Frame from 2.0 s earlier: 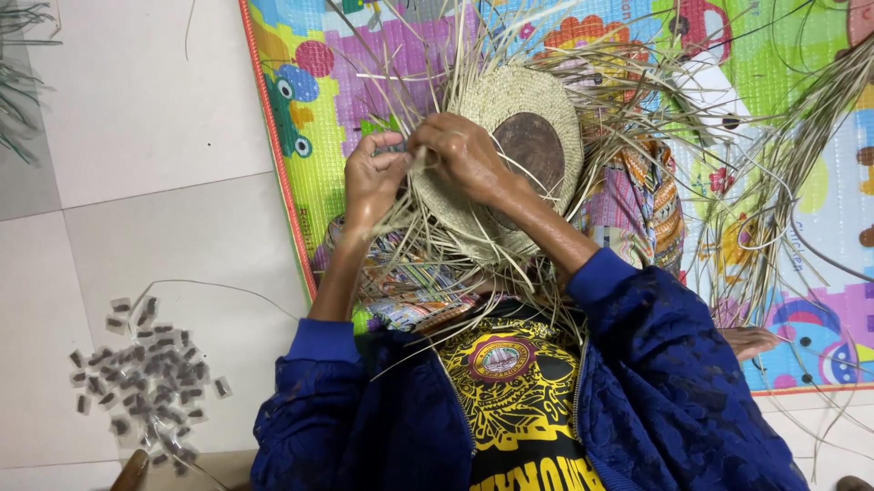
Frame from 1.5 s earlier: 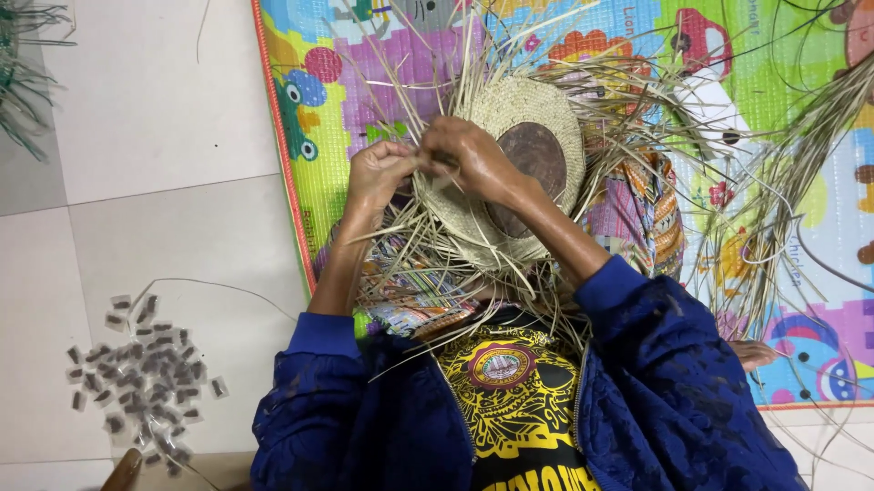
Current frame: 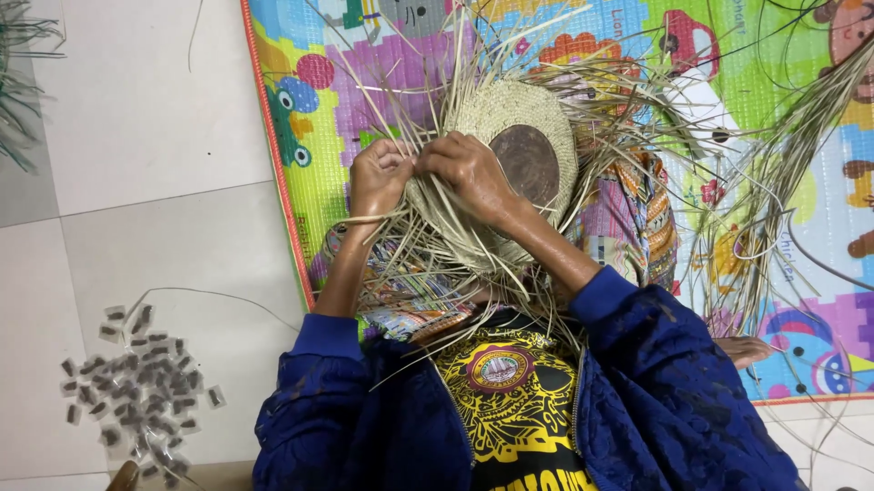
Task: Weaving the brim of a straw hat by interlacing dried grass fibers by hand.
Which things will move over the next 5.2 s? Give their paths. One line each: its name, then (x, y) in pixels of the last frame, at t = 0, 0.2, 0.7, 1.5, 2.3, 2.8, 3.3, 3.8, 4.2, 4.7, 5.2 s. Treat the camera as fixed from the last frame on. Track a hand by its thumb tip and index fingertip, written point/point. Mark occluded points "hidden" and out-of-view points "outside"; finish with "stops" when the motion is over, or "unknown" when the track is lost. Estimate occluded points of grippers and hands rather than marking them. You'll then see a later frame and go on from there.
left hand: (412, 162)/(410, 152) (416, 164)/(410, 157) (417, 151)/(417, 153) (420, 158)/(420, 145) (424, 159)/(421, 161) (419, 159)/(418, 152) (424, 151)/(404, 175) (429, 152)/(406, 178) (431, 155)/(409, 165) (438, 158)/(419, 172) (432, 147)/(408, 178)
right hand: (420, 174)/(424, 172) (418, 144)/(420, 144) (427, 177)/(434, 169) (436, 164)/(437, 158) (439, 166)/(443, 167) (437, 150)/(443, 136) (454, 164)/(448, 157) (437, 146)/(439, 149) (437, 143)/(449, 134) (447, 107)/(450, 121) (465, 194)/(463, 191)

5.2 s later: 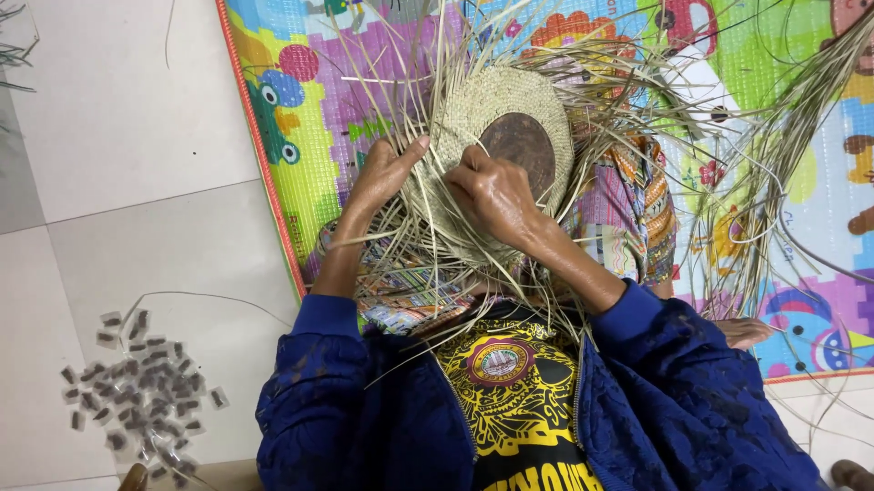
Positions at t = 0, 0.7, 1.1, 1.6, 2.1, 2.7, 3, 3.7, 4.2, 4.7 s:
left hand: (420, 137)/(397, 171) (419, 145)/(412, 161) (424, 142)/(417, 148) (431, 154)/(415, 163) (400, 108)/(400, 149) (412, 150)/(401, 173) (413, 148)/(406, 156) (399, 143)/(410, 165) (397, 135)/(419, 151) (397, 163)/(405, 164)
right hand: (456, 185)/(453, 182) (450, 175)/(451, 175) (454, 175)/(457, 177) (441, 180)/(442, 173) (425, 231)/(423, 227) (482, 136)/(470, 125) (441, 159)/(439, 151) (418, 152)/(416, 148) (412, 157)/(410, 153) (415, 156)/(410, 154)

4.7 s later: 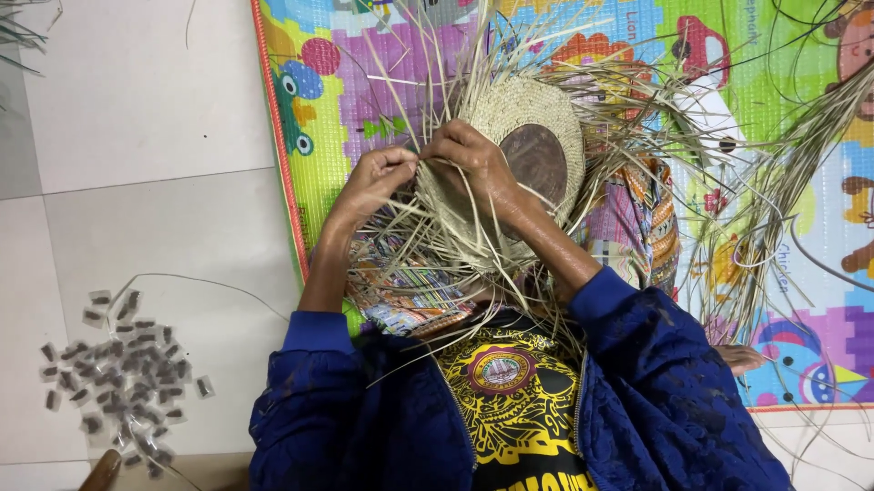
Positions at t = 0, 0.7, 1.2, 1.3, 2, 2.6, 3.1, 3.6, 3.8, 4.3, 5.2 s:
partly woven straw hat: (503, 170) (504, 172) (504, 173) (503, 172) (499, 172) (495, 172) (500, 172) (491, 174) (487, 176) (484, 184) (484, 184)
left hand: (413, 166)/(420, 167) (415, 167)/(422, 163) (407, 168)/(419, 159) (410, 170)/(420, 162) (409, 164)/(408, 161) (405, 158)/(406, 159) (419, 137)/(422, 165) (424, 134)/(394, 151) (410, 132)/(409, 161) (379, 143)/(387, 148) (346, 218)/(344, 228)
right hand: (432, 161)/(428, 159) (425, 167)/(411, 166) (424, 170)/(427, 170) (429, 179)/(428, 175) (428, 187)/(429, 185) (428, 207)/(423, 202) (434, 238)/(430, 233) (435, 250)/(424, 229) (449, 277)/(434, 266) (589, 265)/(579, 245) (622, 343)/(652, 326)

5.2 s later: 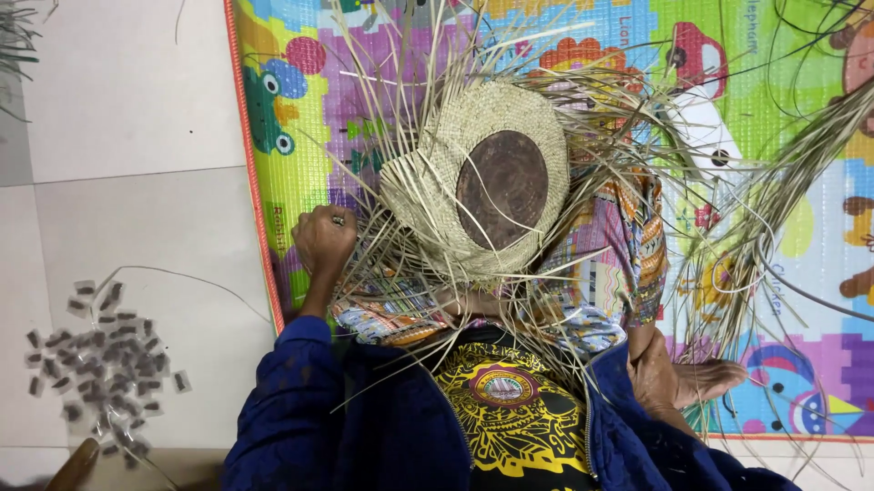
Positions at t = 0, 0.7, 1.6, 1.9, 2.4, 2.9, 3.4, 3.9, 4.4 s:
left hand: (344, 213)/(342, 222) (346, 212)/(343, 221) (344, 211)/(346, 224) (329, 239)/(311, 244) (324, 226)/(316, 231) (329, 224)/(323, 228) (342, 229)/(332, 229) (337, 277)/(342, 258) (454, 279)/(459, 276)
right hand: (618, 348)/(650, 331) (618, 347)/(648, 336) (621, 345)/(647, 333) (618, 338)/(643, 333) (648, 298)/(648, 297) (656, 294)/(662, 297) (651, 285)/(649, 279) (451, 297)/(452, 302) (482, 259)/(492, 266)

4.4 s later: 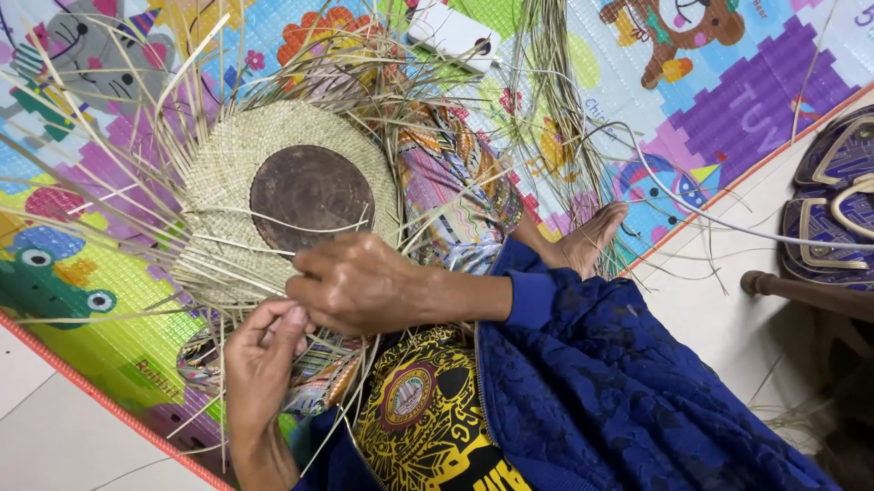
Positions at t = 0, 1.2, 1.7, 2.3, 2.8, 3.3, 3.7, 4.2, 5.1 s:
long dried grass strand: (410, 236) (273, 237) (250, 228) (25, 412) (228, 339) (176, 316) (111, 438) (118, 253) (194, 230)
left hand: (302, 318)/(308, 310) (231, 277)/(244, 269) (221, 328)/(224, 331) (58, 468)/(57, 458) (182, 301)/(196, 299) (154, 394)/(166, 398) outside (140, 333)/(148, 327) (177, 249)/(184, 224)
right hand: (300, 290)/(315, 289) (302, 177)/(299, 175) outside/(343, 26) outside (203, 281)/(171, 286) (201, 177)/(203, 187) outside (229, 61)/(177, 31) (213, 208)/(215, 214)

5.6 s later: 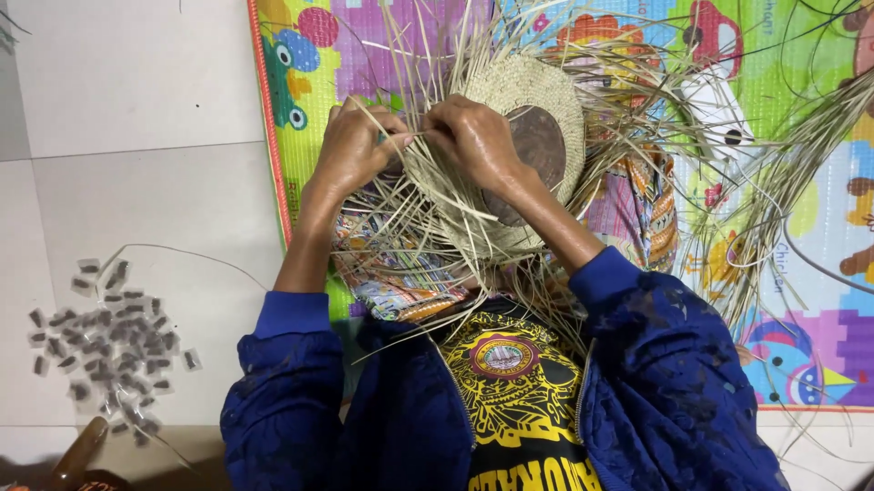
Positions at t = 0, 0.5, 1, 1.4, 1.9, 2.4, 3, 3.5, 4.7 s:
long dried grass strand: (414, 134) (384, 145) (375, 143) (375, 142) (402, 135) (413, 133) (396, 140) hidden hidden
left hand: (406, 138)/(405, 136) (345, 159)/(345, 161) (319, 155)/(320, 161) (316, 153)/(318, 155) (383, 137)/(386, 128) (407, 133)/(405, 129) (350, 111)/(351, 111) (418, 133)/(412, 122) (415, 130)/(406, 133)
right hand: (431, 137)/(433, 130) (436, 125)/(436, 129) (436, 125)/(434, 131) (433, 125)/(435, 132) (435, 128)/(437, 135) (434, 130)/(437, 132) (436, 126)/(438, 129) (432, 126)/(435, 127) (448, 175)/(445, 166)

